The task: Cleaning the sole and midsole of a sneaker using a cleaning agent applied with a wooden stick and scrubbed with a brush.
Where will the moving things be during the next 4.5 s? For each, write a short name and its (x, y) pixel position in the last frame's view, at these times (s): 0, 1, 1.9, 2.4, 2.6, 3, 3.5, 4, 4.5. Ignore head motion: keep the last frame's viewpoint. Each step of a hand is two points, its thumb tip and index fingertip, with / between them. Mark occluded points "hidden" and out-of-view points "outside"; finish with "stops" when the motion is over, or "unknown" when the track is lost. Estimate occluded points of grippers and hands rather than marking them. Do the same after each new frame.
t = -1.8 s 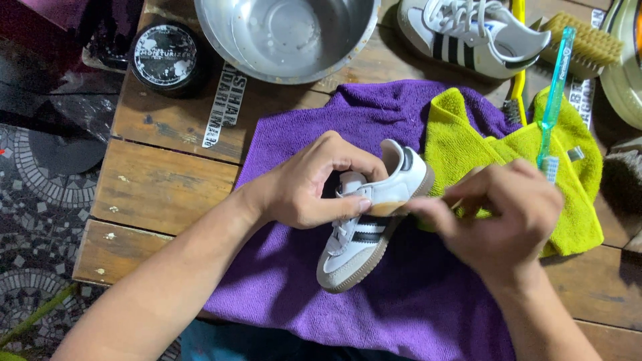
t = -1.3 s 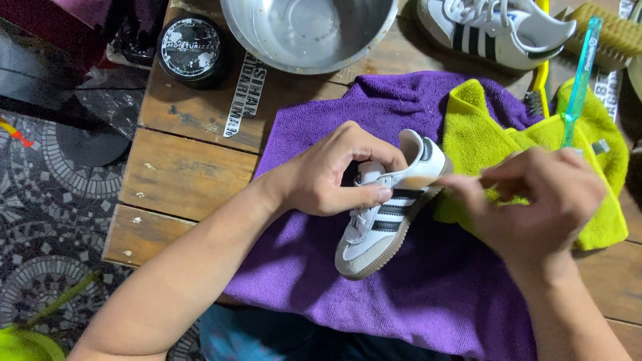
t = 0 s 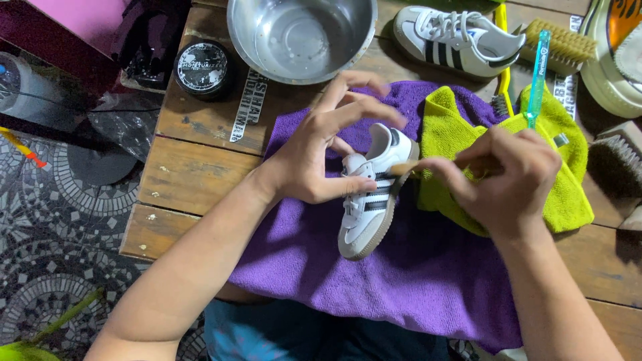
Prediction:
white sneaker with black stripes and gum sole: (375, 193) (370, 192) (360, 186) (343, 184) (335, 181) (343, 187) (355, 194) (359, 194) (361, 194)
wooden toothbrush: (449, 166) (438, 176) (477, 141) (473, 133) (474, 132) (471, 135) (395, 226) (392, 220) (390, 229)
left hand: (380, 183)/(398, 126) (368, 179)/(403, 113) (349, 177)/(400, 138) (349, 155)/(401, 136) (353, 103)/(377, 140) (348, 94)/(384, 136) (367, 106)/(397, 156) (371, 109)/(398, 156) (373, 108)/(400, 156)
right hand: (420, 163)/(463, 165) (407, 169)/(453, 178) (473, 122)/(499, 154) (465, 126)/(482, 139) (469, 124)/(484, 137) (472, 126)/(481, 137) (366, 246)/(399, 213) (360, 225)/(400, 220) (351, 246)/(398, 233)

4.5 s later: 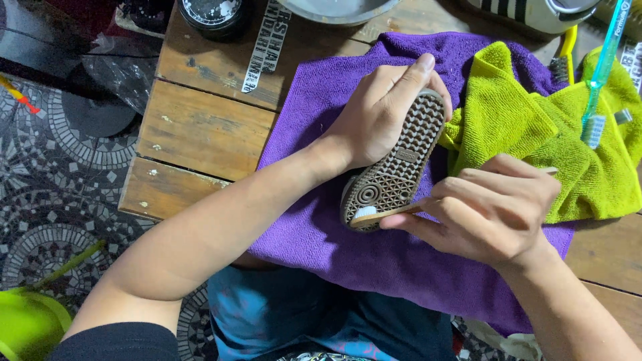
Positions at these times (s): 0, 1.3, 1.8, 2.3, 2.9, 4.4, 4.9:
white sneaker with black stripes and gum sole: (397, 162) (402, 164) (399, 163) (394, 159) (430, 113) stops
wooden toothbrush: (426, 205) (451, 190) (489, 150) (515, 107) (560, 102) (466, 139) (458, 147)
left hand: (431, 55)/(449, 120) (438, 62)/(451, 122) (435, 61)/(448, 122) (423, 53)/(445, 114) outside/(484, 41) outside/(484, 63) outside/(482, 64)
right hand: (379, 220)/(435, 210) (416, 189)/(467, 187) (463, 140)/(520, 157) (507, 99)/(530, 107) (565, 103)/(570, 110) (436, 137)/(478, 146) (425, 148)/(464, 151)

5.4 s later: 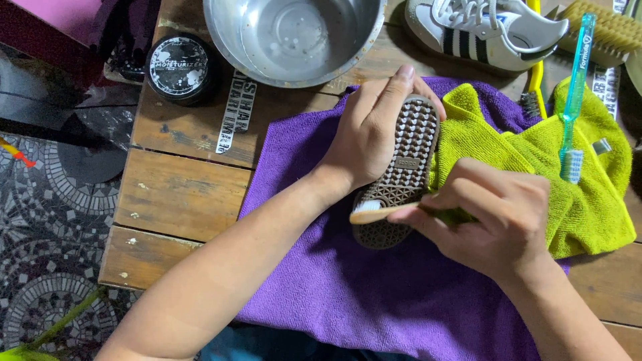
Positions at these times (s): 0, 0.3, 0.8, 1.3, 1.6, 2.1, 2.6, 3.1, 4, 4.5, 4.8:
wooden toothbrush: (423, 207) (440, 209) (443, 193) (446, 201) (435, 200) (443, 204) (431, 223) (438, 203) (454, 187) (415, 243) (409, 244)
right hand: (388, 210)/(432, 211) (405, 215)/(452, 213) (416, 191)/(461, 195) (420, 204)/(463, 203) (406, 200)/(454, 203) (415, 205)/(459, 209) (396, 222)/(448, 233) (408, 203)/(452, 204) (433, 181)/(474, 182) (378, 249)/(424, 243) (372, 249)/(423, 249)

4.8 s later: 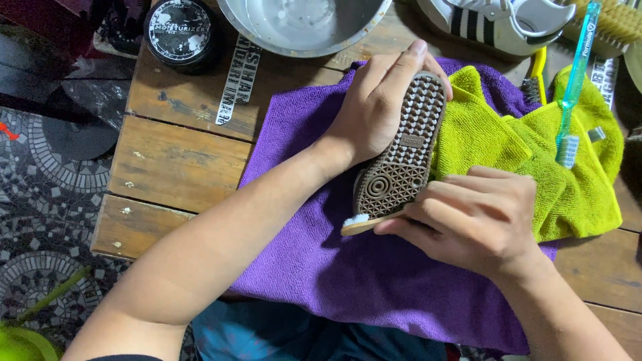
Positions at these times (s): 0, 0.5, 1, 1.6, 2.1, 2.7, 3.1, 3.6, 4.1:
white sneaker with black stripes and gum sole: (404, 149) (403, 148) (403, 149) (396, 177) (388, 182) (379, 170) (377, 172) (394, 201) (381, 190)
wooden toothbrush: (413, 211) (474, 167) (441, 199) (443, 196) (533, 109) (507, 88) (525, 111) stops
lime-green microfiber cloth: (527, 152) (527, 152) (527, 152) (527, 152) (527, 152) (529, 161) (518, 177) (540, 157) (522, 172)
left hand: (421, 41)/(448, 100) (417, 40)/(446, 95) (422, 41)/(447, 97) (443, 82)/(456, 137) (449, 90)/(452, 151) (428, 68)/(439, 130) (432, 70)/(438, 130) (464, 108)/(417, 153) (436, 76)/(445, 141)
right hand: (372, 221)/(423, 222) (445, 163)/(490, 165) (405, 207)/(442, 203) (407, 204)/(456, 199) (517, 90)/(559, 115) (464, 129)/(471, 125) (386, 186)/(394, 183) (495, 89)/(507, 110) (394, 194)/(402, 184)

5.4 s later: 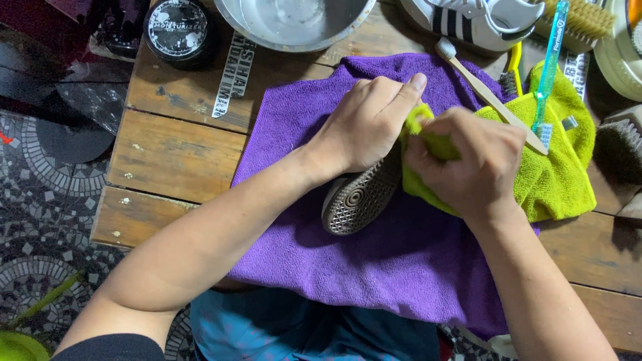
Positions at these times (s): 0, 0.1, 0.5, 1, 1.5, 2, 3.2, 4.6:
white sneaker with black stripes and gum sole: (369, 180) (373, 180) (371, 182) (371, 181) (374, 182) (371, 181) (371, 153) (358, 136)
lime-green microfiber cloth: (502, 152) (505, 153) (506, 159) (501, 155) (504, 152) (500, 156) (500, 152) (485, 164)
left hand: (423, 79)/(399, 128) (425, 80)/(392, 130) (425, 74)/(405, 129) (423, 85)/(418, 129) (426, 86)/(393, 132) (424, 84)/(431, 128) (399, 51)/(420, 105) (374, 15)/(415, 73)
right hand: (423, 128)/(431, 143) (434, 115)/(448, 117) (407, 134)/(409, 125) (417, 130)/(423, 130) (437, 110)/(441, 110) (413, 136)/(422, 140) (412, 129)/(411, 131) (479, 99)/(498, 78)

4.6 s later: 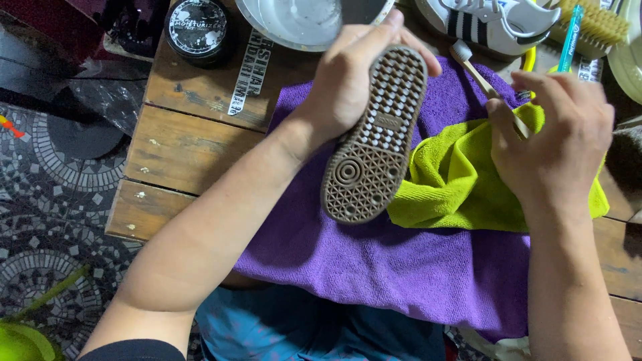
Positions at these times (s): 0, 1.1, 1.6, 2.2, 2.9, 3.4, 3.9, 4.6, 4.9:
white sneaker with black stripes and gum sole: (377, 134) (390, 168) (389, 169) (390, 170) (392, 177) (400, 170) stops
wooden toothbrush: (498, 97) (445, 173) (451, 156) (436, 175) (555, 110) (529, 132) (457, 181) (446, 201) (461, 176)
left hand: (400, 15)/(436, 74) (434, 75)/(444, 131) (435, 78)/(444, 131) (439, 80)/(448, 137) (430, 167)/(461, 112) (453, 120)/(437, 116) (447, 117)/(452, 110) (447, 121)/(455, 112) (451, 127)/(460, 115)
right hand: (494, 103)/(514, 82) (422, 171)/(464, 166) (434, 160)/(473, 151) (413, 177)/(449, 169) (568, 84)/(568, 105) (537, 114)/(547, 120) (451, 163)/(472, 168) (435, 188)/(473, 178) (455, 159)/(489, 158)

